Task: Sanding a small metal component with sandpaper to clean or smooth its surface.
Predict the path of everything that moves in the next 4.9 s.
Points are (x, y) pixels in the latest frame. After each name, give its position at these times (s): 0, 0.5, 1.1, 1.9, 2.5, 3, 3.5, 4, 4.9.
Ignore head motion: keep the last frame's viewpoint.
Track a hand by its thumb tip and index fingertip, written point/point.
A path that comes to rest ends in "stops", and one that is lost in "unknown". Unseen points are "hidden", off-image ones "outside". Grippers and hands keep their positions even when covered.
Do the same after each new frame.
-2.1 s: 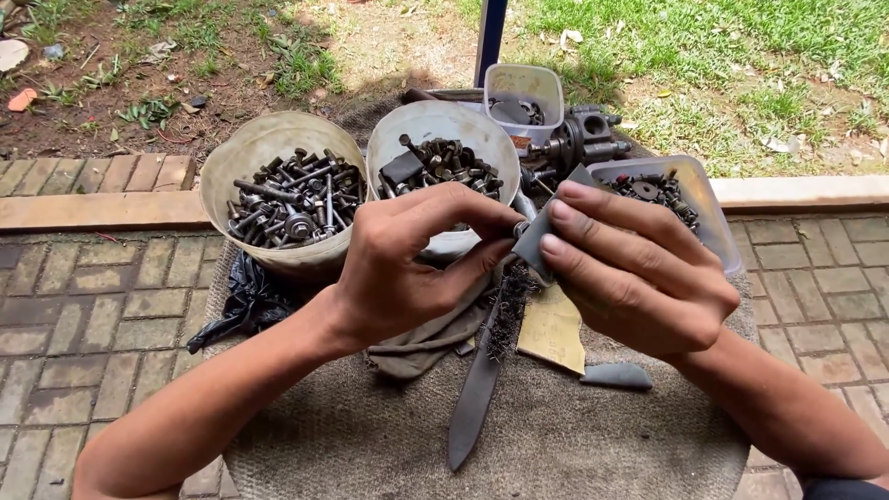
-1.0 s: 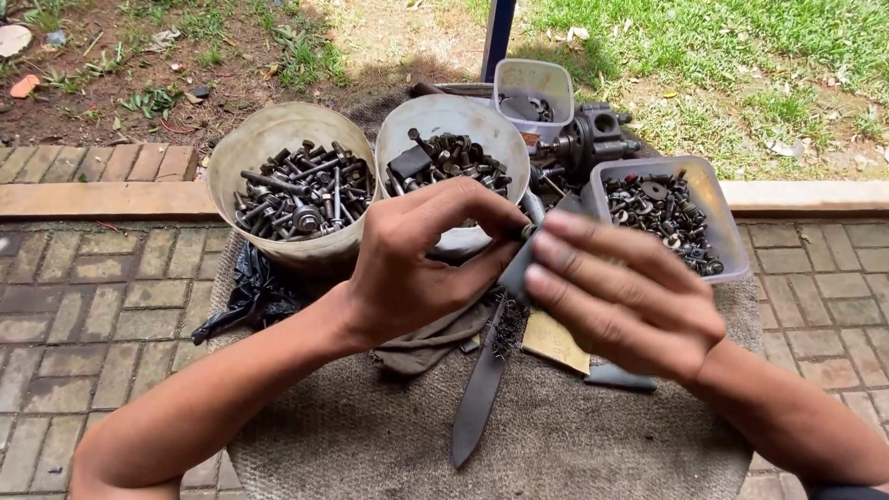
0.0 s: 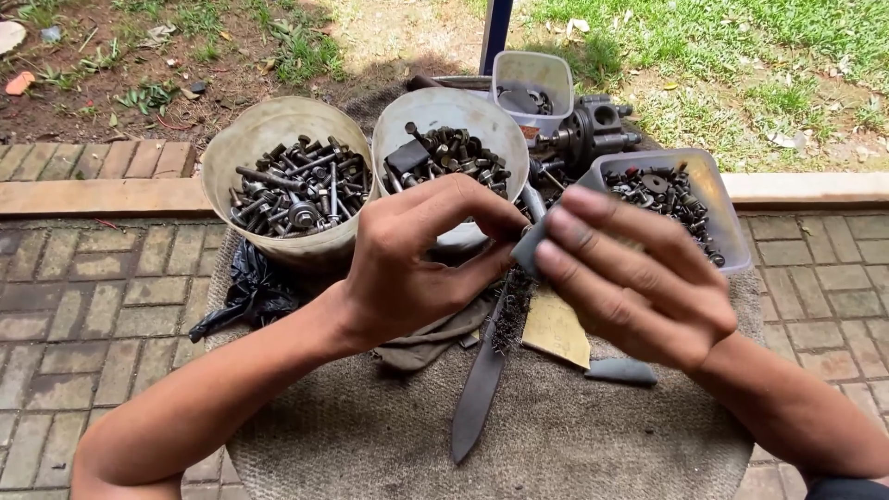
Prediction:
folded dark gray sandpaper pad: (553, 231) (560, 226) (539, 264) (535, 269) (551, 247) (543, 261) (537, 266) (535, 268) (565, 238)
right hand: (540, 256)/(539, 246) (549, 249)/(547, 241) (550, 313)/(525, 290) (538, 323)/(523, 301) (545, 297)/(535, 276) (550, 320)/(528, 289) (548, 326)/(521, 301) (544, 326)/(517, 303) (572, 283)/(555, 263)

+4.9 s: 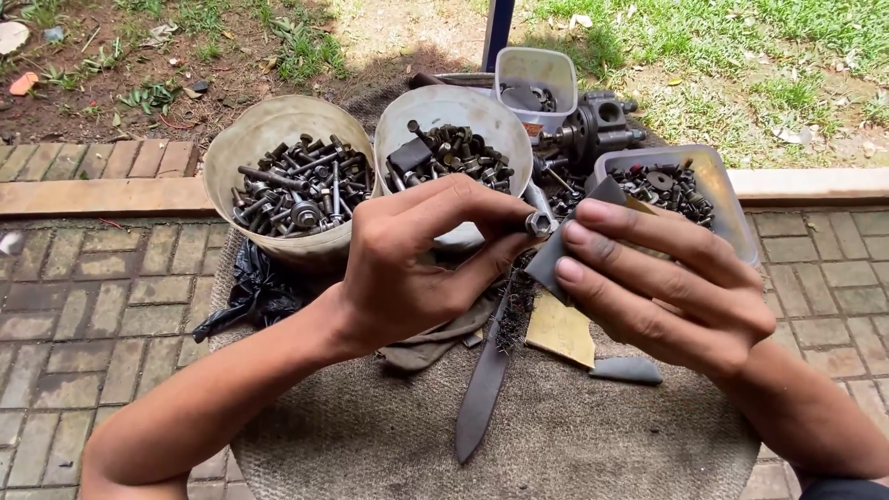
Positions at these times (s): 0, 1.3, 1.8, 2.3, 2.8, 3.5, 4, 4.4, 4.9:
small cylindrical metal fitting: (538, 224) (539, 229) (538, 229) (540, 227) (541, 233) stops
folded dark gray sandpaper pad: (569, 237) (556, 248) (556, 246) (570, 231) (572, 233) (551, 258) (554, 267) (573, 236) (574, 230)
right hand: (576, 283)/(560, 263) (561, 292)/(542, 274) (555, 286)/(541, 270) (564, 267)/(552, 256) (565, 274)/(553, 264) (546, 313)/(532, 288) (551, 322)/(538, 298) (563, 271)/(557, 265) (572, 262)/(557, 256)

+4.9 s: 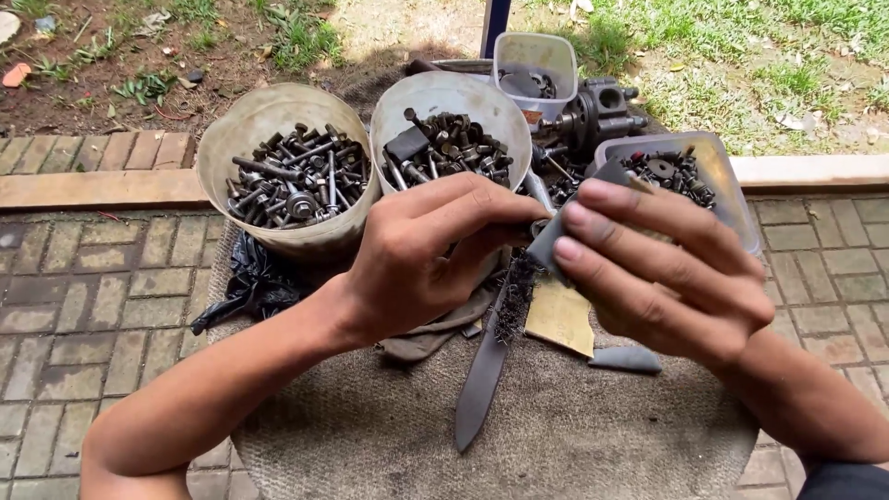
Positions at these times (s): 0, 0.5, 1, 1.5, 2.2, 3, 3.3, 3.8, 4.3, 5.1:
folded dark gray sandpaper pad: (572, 221) (574, 223) (566, 225) (551, 254) (575, 220) (571, 223) (562, 238) (575, 220) (572, 228) (569, 228)
right hand: (571, 253)/(555, 248) (570, 259)/(558, 249) (558, 272)/(551, 261) (545, 305)/(535, 284) (578, 261)/(557, 248) (567, 263)/(552, 251) (543, 276)/(543, 266) (584, 267)/(555, 249) (555, 272)/(556, 256) (557, 277)/(551, 259)

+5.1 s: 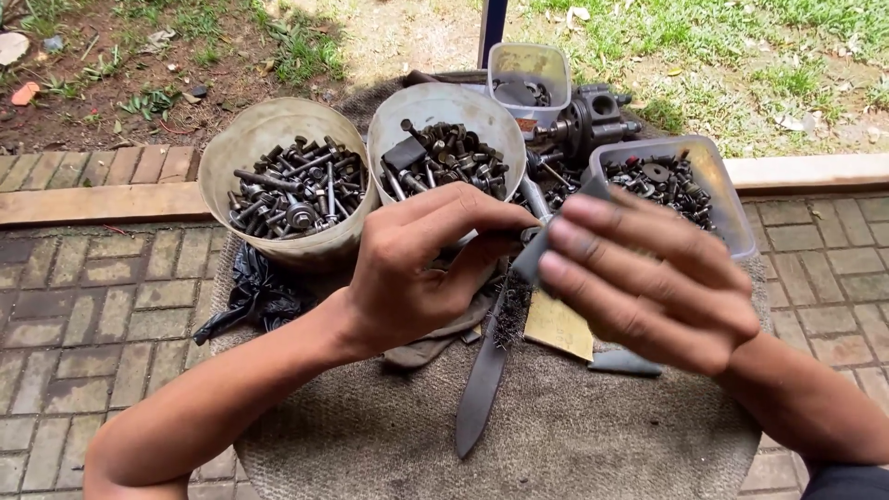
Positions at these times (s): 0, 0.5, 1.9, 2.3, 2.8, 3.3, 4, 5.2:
folded dark gray sandpaper pad: (558, 232) (555, 243) (554, 241) (552, 250) (548, 255) (543, 259) (564, 224) (568, 227)
right hand: (548, 281)/(541, 262) (541, 288)/(537, 274) (534, 284)/(539, 269) (532, 295)/(534, 276) (535, 301)/(528, 280) (533, 307)/(522, 286) (551, 257)/(546, 248) (546, 260)/(554, 257)

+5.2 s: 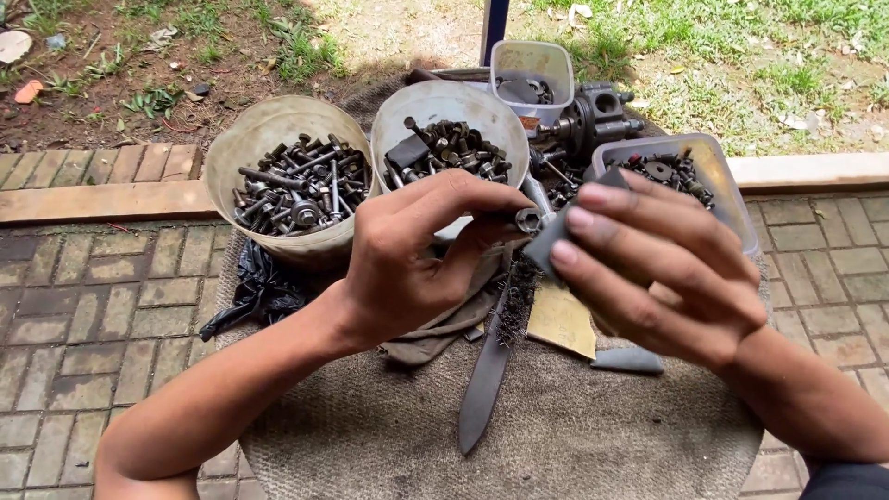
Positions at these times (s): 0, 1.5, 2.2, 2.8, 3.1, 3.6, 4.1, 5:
folded dark gray sandpaper pad: (571, 224) (552, 250) (559, 227) (551, 245) (543, 262) (570, 222) (558, 233) (573, 220)
right hand: (549, 257)/(557, 253) (536, 297)/(536, 280) (537, 271)/(542, 259) (536, 294)/(534, 275) (529, 321)/(522, 296) (549, 264)/(555, 251) (541, 274)/(538, 261) (560, 258)/(555, 245)

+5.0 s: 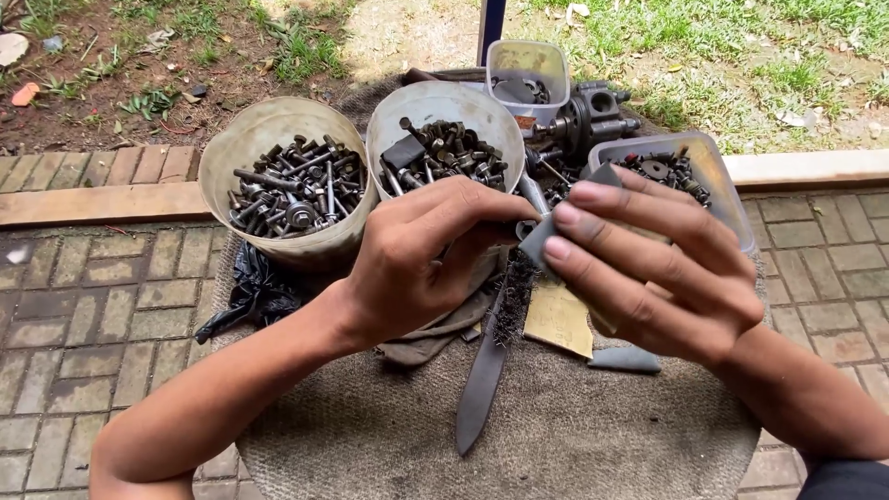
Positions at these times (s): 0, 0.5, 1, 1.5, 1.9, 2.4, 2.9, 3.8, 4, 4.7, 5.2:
folded dark gray sandpaper pad: (567, 221) (569, 224) (583, 228) (552, 245) (566, 222) (568, 223) (565, 226) (542, 255) (552, 239) (554, 240) (547, 247)
right hand: (554, 259)/(549, 247) (544, 269)/(546, 259) (569, 279)/(572, 258) (533, 286)/(536, 279) (541, 260)/(550, 254) (551, 261)/(550, 254) (551, 263)/(546, 253) (531, 301)/(523, 285) (538, 281)/(534, 270) (537, 276)/(535, 269) (540, 287)/(526, 280)

